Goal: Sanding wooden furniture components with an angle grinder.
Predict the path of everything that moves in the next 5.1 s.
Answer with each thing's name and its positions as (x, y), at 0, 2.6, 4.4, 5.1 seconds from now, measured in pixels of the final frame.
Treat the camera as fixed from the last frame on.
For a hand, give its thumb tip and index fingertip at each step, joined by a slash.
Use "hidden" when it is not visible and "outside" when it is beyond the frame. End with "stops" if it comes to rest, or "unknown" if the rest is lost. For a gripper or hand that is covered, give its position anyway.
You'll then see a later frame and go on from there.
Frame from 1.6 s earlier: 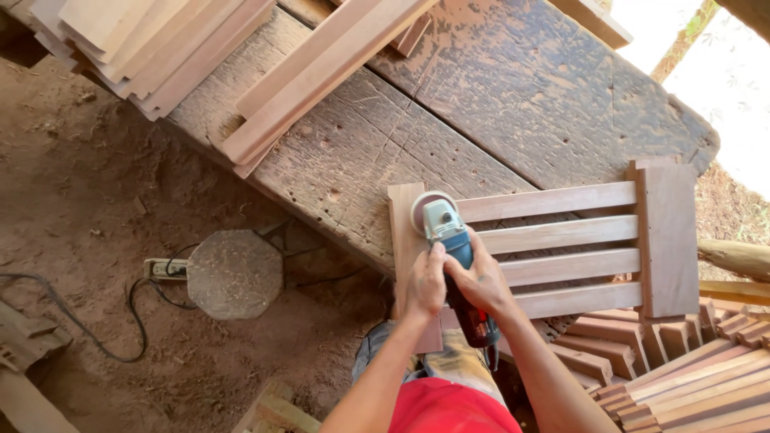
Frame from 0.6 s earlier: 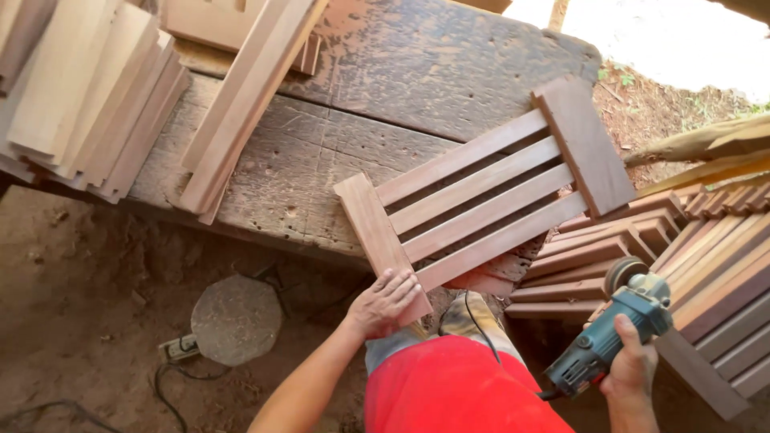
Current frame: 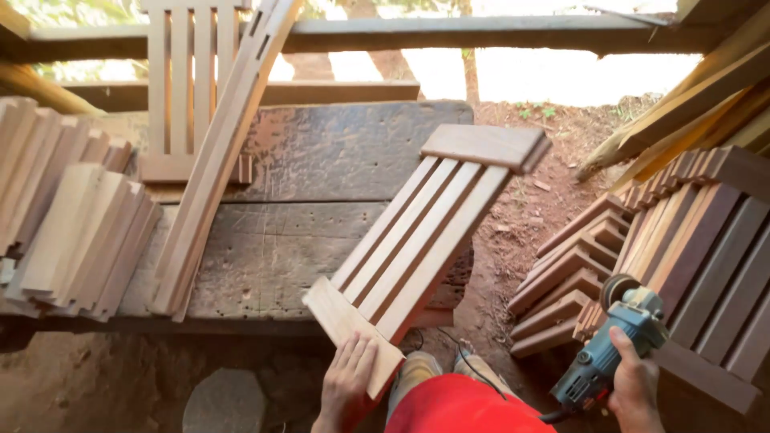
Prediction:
blue angle grinder: (614, 346) (618, 341) (612, 341) (510, 285)
slatted wooden chair back panel: (421, 247) (358, 234) (356, 238) (346, 236)
left hand: (378, 372)/(372, 342) (465, 323)/(461, 344) (281, 271)/(232, 269) (275, 284)/(237, 285)
right hand: (616, 332)/(625, 321) (612, 343)/(615, 326) (644, 335)/(619, 329) (492, 291)/(507, 272)

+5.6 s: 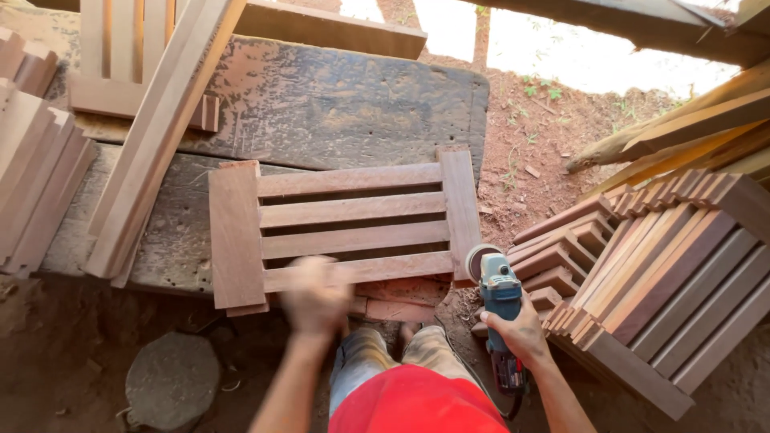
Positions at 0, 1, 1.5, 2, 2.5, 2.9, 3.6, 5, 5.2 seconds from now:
blue angle grinder: (500, 307) (500, 300) (503, 308) (538, 348) (570, 386) (485, 339) (474, 298) (464, 309) (453, 308)
slatted wooden chair back panel: (349, 226) (349, 226) (349, 226) (358, 219) (353, 252) (333, 212) stops
left hand: (346, 276)/(337, 277) (501, 281)/(493, 299) (461, 300)/(453, 293) (403, 273)/(387, 253) (341, 298)/(341, 288) (470, 354)/(470, 361) (473, 285)/(476, 309) (465, 294)/(466, 312) (456, 294)/(458, 312)
right hand: (486, 318)/(503, 291) (483, 299)/(501, 277) (491, 315)/(502, 295) unknown

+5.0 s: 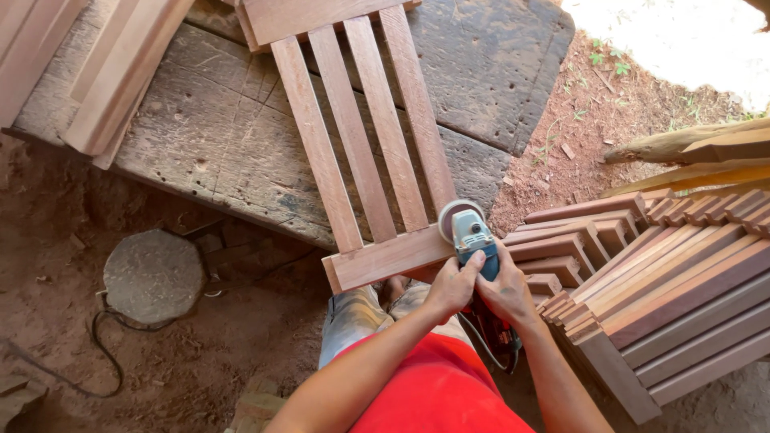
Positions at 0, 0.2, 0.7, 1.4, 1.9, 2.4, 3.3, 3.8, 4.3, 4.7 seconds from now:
blue angle grinder: (479, 265) (468, 262) (505, 259) (473, 259) (514, 254) (464, 262) (475, 256) (447, 258) (483, 254) (463, 255)
left hand: (489, 252)/(477, 267) (480, 250)/(470, 266) (511, 247)/(501, 263) (481, 248)/(473, 266) (523, 244)/(509, 262) (470, 255)/(466, 272) (477, 246)/(472, 264) (445, 253)/(446, 265) (490, 244)/(482, 260) (470, 250)/(466, 266)
right hand: (468, 258)/(487, 230) (460, 258)/(478, 229) (493, 255)/(514, 227) (462, 257)/(478, 224) (503, 251)/(524, 225) (455, 262)/(472, 229) (465, 259)/(481, 224) (437, 270)/(454, 227) (472, 260)/(490, 221) (452, 269)/(468, 227)

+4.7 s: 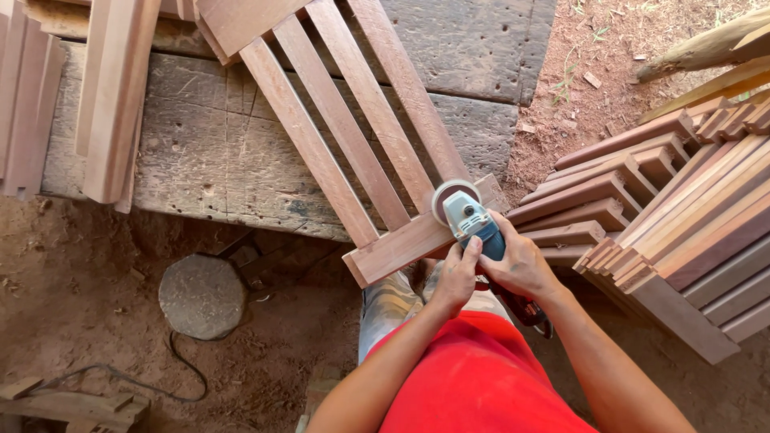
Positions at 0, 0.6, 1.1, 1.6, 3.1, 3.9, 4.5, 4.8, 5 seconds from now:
blue angle grinder: (481, 241) (485, 245) (486, 243) (466, 248) (450, 269) (459, 265) (453, 267) (474, 260) (466, 261)
left hand: (485, 236)/(488, 250) (485, 241)/(486, 255) (484, 241)/(485, 254) (462, 244)/(466, 254) (441, 260)/(452, 271) (455, 257)/(465, 272) (450, 262)/(461, 273) (472, 256)/(476, 271) (463, 255)/(468, 269)
right hand: (472, 257)/(483, 210) (478, 262)/(489, 214) (477, 258)/(490, 213) (459, 263)/(469, 214) (434, 282)/(448, 236) (443, 273)/(458, 230) (441, 279)/(454, 232) (458, 267)/(477, 226) (451, 268)/(469, 227)

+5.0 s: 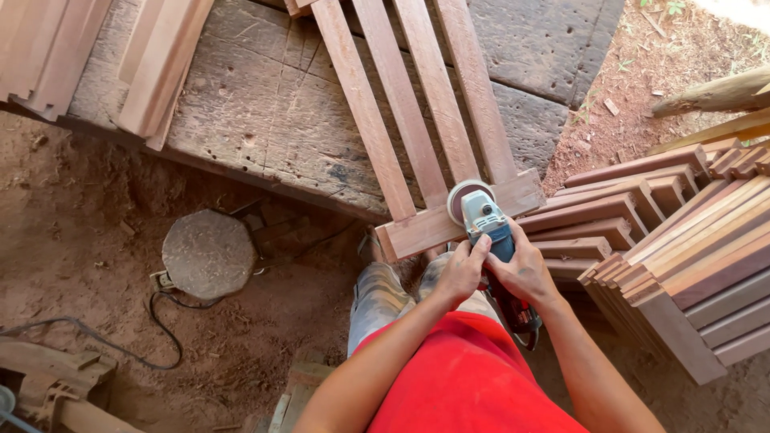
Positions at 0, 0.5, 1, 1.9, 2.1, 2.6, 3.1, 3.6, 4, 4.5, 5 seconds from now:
blue angle grinder: (491, 243) (464, 246) (510, 234) (457, 255) (446, 257) (479, 254) (449, 259) (474, 249) (481, 249) (449, 261) (458, 261)
left hand: (491, 236)/(488, 253) (456, 239)/(463, 248) (514, 228)/(505, 248) (446, 253)/(455, 262) (441, 257)/(449, 265) (477, 250)/(478, 268) (446, 256)/(452, 263) (467, 245)/(476, 262) (476, 243)/(482, 256) (443, 259)/(454, 268) (451, 257)/(459, 271)
right hand: (478, 247)/(498, 211) (452, 259)/(469, 214) (495, 242)/(514, 204) (448, 272)/(461, 223) (439, 275)/(451, 226) (464, 266)/(481, 223) (436, 272)/(450, 227) (458, 256)/(476, 215) (464, 251)/(483, 215) (435, 270)/(448, 226) (442, 270)/(458, 228)

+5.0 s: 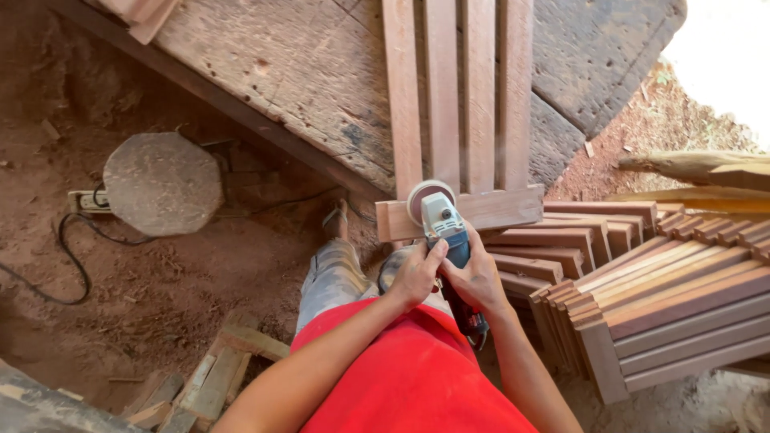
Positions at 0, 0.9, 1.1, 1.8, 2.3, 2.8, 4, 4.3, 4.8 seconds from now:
blue angle grinder: (450, 247) (475, 248) (472, 248) (503, 249) (467, 243) (452, 240) (533, 237) (542, 236) (596, 267)
left hand: (446, 241)/(446, 257) (475, 241)/(469, 257) (469, 243)/(465, 254) (508, 246)/(491, 259) (456, 242)/(456, 255) (438, 238)/(440, 246) (528, 231)/(515, 249) (534, 230)/(523, 243) (585, 257)/(567, 232)
right hand: (434, 252)/(457, 214) (463, 258)/(487, 221) (457, 260)/(481, 218) (487, 257)/(511, 221) (454, 261)/(478, 217) (449, 258)/(469, 214) (527, 248)/(543, 212) (538, 245)/(553, 211) (591, 267)/(593, 257)

